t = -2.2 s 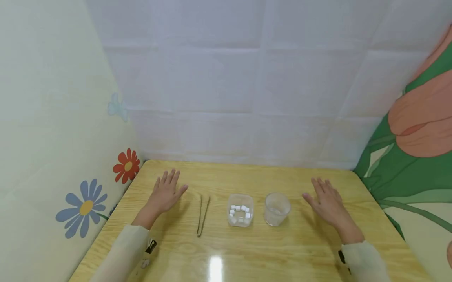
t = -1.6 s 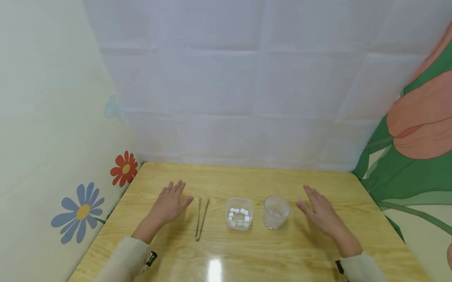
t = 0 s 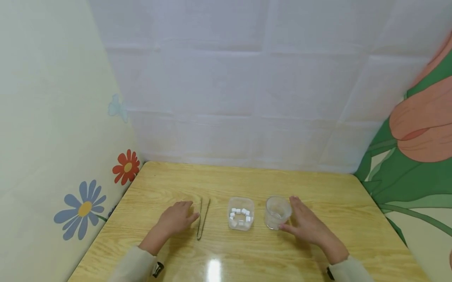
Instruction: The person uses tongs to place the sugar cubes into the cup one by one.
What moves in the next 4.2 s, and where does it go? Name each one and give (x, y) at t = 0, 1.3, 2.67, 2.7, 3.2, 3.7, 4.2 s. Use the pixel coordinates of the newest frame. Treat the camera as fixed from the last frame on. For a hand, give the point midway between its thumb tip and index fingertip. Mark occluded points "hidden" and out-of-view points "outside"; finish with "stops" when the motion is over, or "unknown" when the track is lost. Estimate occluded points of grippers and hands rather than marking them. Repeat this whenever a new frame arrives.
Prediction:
metal tongs: (203, 219) (203, 217) (200, 200) (200, 200) (205, 195) (211, 194) (219, 201)
left hand: (196, 211) (202, 222) (195, 208) (195, 208) (202, 203) (210, 202) (218, 206)

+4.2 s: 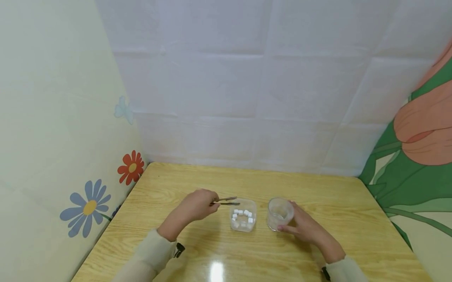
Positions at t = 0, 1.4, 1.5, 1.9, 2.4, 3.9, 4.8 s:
metal tongs: (221, 201) (233, 208) (233, 208) (234, 208) (236, 208) (241, 210) (236, 205)
left hand: (221, 207) (228, 215) (229, 215) (229, 214) (231, 213) (236, 212) (231, 209)

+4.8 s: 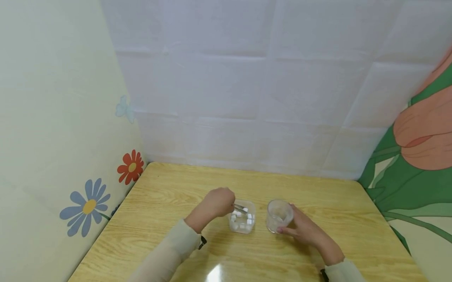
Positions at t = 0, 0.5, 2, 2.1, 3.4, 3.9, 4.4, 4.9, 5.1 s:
metal tongs: (236, 206) (232, 202) (251, 200) (254, 200) (270, 207) (272, 209) stops
white sugar cube: (245, 210) (244, 206) (265, 202) (268, 202) (282, 211) (284, 213) stops
left hand: (230, 210) (225, 205) (244, 204) (247, 204) (266, 213) (268, 215) stops

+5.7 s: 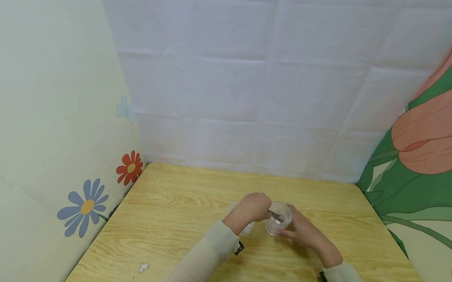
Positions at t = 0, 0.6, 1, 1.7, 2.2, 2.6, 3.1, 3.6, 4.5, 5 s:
metal tongs: (273, 214) (264, 201) (245, 198) (231, 206) (229, 209) (231, 211) (232, 212) stops
left hand: (268, 217) (260, 206) (242, 205) (227, 210) (225, 215) (226, 216) (226, 216) (227, 214) stops

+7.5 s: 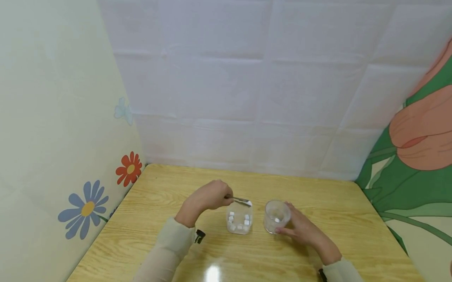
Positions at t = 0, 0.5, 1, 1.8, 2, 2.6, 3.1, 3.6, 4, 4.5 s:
metal tongs: (236, 199) (241, 198) (249, 199) (259, 201) (260, 202) (264, 204) (266, 206) (268, 208) (269, 209) (270, 211)
white sugar cube: (249, 203) (256, 202) (264, 203) (274, 205) (275, 206) (279, 209) (280, 211) (281, 213) (281, 214) (281, 217)
left hand: (232, 206) (239, 205) (247, 205) (255, 207) (257, 208) (262, 210) (265, 212) (267, 213) stops

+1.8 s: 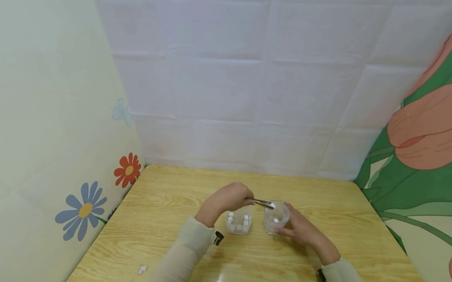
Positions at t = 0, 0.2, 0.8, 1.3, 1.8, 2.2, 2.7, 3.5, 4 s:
metal tongs: (258, 201) (259, 202) (263, 204) (265, 206) (267, 208) (268, 209) (269, 212) stops
white sugar cube: (273, 205) (274, 206) (278, 209) (279, 211) (280, 213) (280, 215) (280, 217) (280, 219) hidden
left hand: (254, 208) (256, 208) (261, 211) (263, 212) (266, 213) (267, 214) (267, 216) stops

